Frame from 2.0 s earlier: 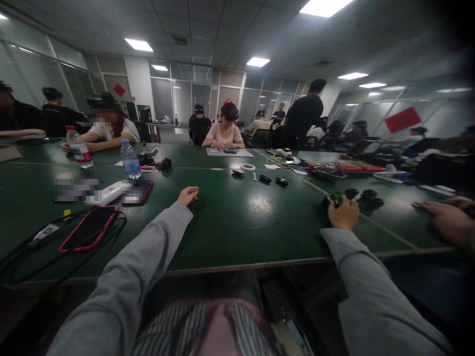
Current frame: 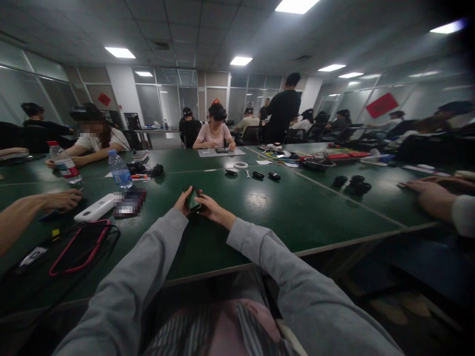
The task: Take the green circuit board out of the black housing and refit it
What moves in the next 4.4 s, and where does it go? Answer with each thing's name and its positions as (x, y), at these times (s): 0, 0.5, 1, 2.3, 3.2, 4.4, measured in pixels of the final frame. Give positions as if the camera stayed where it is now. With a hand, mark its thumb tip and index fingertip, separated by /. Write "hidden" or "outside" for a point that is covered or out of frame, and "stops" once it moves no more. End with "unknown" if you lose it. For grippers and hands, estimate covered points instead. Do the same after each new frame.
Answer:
green circuit board: (194, 203) (192, 201) (190, 199) (182, 197) (183, 195) (180, 192)
black housing: (195, 209) (197, 196) (202, 194) (201, 201) stops
left hand: (193, 186)/(198, 188) (197, 189)/(200, 190) (189, 186)/(194, 190) (176, 183)/(186, 185) (177, 183)/(188, 185) (173, 182)/(182, 183)
right hand: (196, 200)/(195, 195) (194, 206)/(202, 192) (198, 200)/(205, 188) (207, 196)/(206, 196) (211, 195)/(208, 196) (207, 191)/(204, 185)

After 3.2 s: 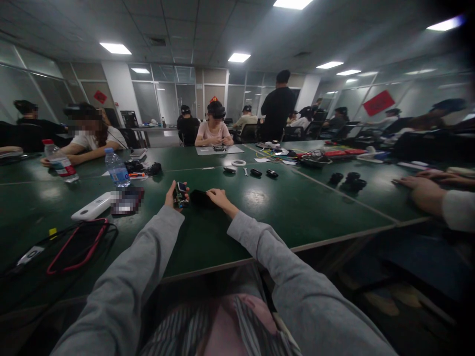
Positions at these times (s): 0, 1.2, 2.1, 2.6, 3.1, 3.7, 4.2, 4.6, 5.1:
green circuit board: (181, 194) (178, 191) (207, 181) (206, 181) (201, 187) (204, 185) (204, 188) (213, 187) (279, 179)
black housing: (200, 199) (198, 199) (198, 199) (198, 199) (196, 200) (198, 198) (199, 195) (209, 192) (275, 183)
left hand: (175, 182)/(186, 184) (171, 180)/(180, 181) (190, 175)/(191, 168) (191, 192)/(186, 186) (192, 194)/(188, 189) (192, 194)/(189, 189) (192, 194)/(189, 189) (191, 193)/(187, 188) (188, 193)/(184, 189)
right hand: (208, 194)/(206, 195) (205, 189)/(202, 184) (201, 188)/(212, 171) (203, 188)/(212, 172) (201, 196)/(205, 179) (204, 194)/(208, 178) (204, 198)/(208, 184) (213, 195)/(217, 182) (275, 184)/(285, 176)

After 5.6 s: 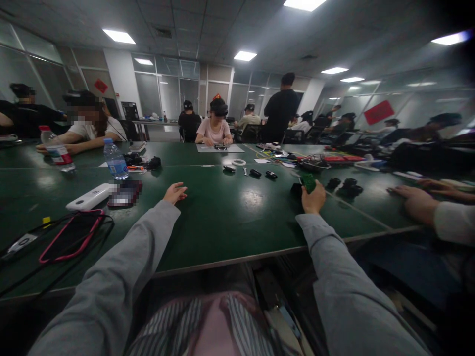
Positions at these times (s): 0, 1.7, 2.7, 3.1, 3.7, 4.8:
green circuit board: (309, 183) (307, 189) (305, 190) (305, 191) (306, 190) (233, 170)
black housing: (304, 186) (303, 191) (302, 191) (301, 191) (303, 192) (229, 171)
left hand: (186, 188)/(184, 183) (186, 188)/(184, 184) (187, 187)/(186, 182) (187, 188)/(186, 182) (187, 188)/(186, 182) (194, 183)/(194, 182)
right hand: (304, 187)/(317, 181) (308, 190)/(313, 187) (302, 193)/(310, 188) (302, 193)/(310, 188) (302, 194)/(310, 189) (233, 178)/(236, 167)

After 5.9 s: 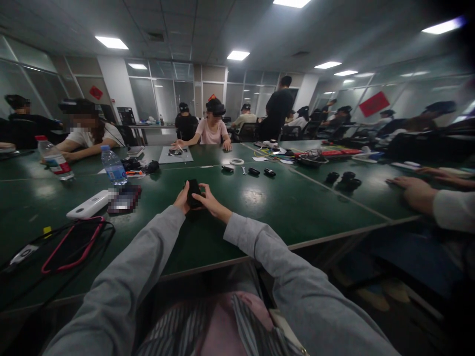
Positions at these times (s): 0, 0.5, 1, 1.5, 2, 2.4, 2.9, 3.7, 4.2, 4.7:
green circuit board: (193, 197) (185, 193) (183, 193) (180, 193) (181, 192) (182, 187) (191, 183) (195, 181) (213, 177) (199, 182)
black housing: (194, 193) (208, 176) (205, 189) (198, 196) (198, 196) (198, 196) (198, 196) (198, 196) (198, 196) (193, 194)
left hand: (188, 182)/(199, 187) (180, 182)/(190, 184) (175, 181)/(189, 183) (173, 180)/(189, 181) (174, 179)/(190, 180) (173, 176)/(184, 178) (185, 174)/(192, 175) (196, 185)/(192, 172) (189, 189)/(186, 185) (190, 190)/(189, 188)
right hand: (195, 194)/(198, 186) (212, 176)/(214, 169) (206, 186)/(206, 186) (203, 191)/(201, 193) (208, 185)/(208, 181) (193, 193)/(192, 187) (194, 192)/(196, 179) (197, 190)/(199, 181) (217, 171)/(214, 175) (198, 187)/(202, 178)

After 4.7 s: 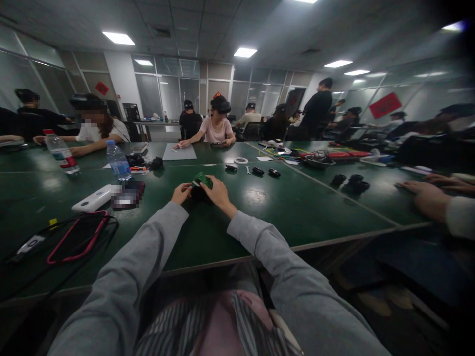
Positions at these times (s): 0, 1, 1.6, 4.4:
green circuit board: (203, 181) (300, 185) (310, 190) (188, 191)
black housing: (199, 193) (296, 188) (306, 192) (212, 186)
left hand: (194, 189)/(193, 186) (189, 189)/(187, 186) (189, 188)/(188, 186) (178, 178)/(194, 179)
right hand: (203, 186)/(206, 177) (299, 184)/(304, 179) (304, 193)/(314, 186) (213, 181)/(214, 183)

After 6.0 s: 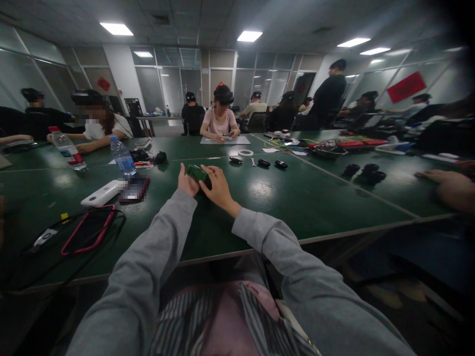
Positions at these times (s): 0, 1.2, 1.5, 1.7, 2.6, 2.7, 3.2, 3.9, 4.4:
green circuit board: (197, 173) (218, 168) (207, 176) (204, 179) (302, 173) (311, 176) (310, 177) (274, 169) (204, 185)
black housing: (206, 184) (206, 184) (203, 189) (201, 189) (297, 177) (305, 180) (305, 179) (270, 170) (201, 187)
left hand: (183, 162)/(198, 163) (202, 181)/(199, 175) (197, 180)/(196, 177) (194, 180)/(194, 178) (178, 184)/(179, 182) (180, 185)/(180, 182) (182, 186)/(182, 183) (190, 183)/(190, 181) (198, 177)/(199, 177)
right hand: (203, 182)/(203, 166) (215, 170)/(217, 166) (205, 181)/(210, 168) (204, 187)/(207, 172) (299, 175)/(312, 167) (309, 175)/(318, 170) (311, 176)/(316, 172) (274, 175)/(279, 163) (202, 194)/(203, 176)

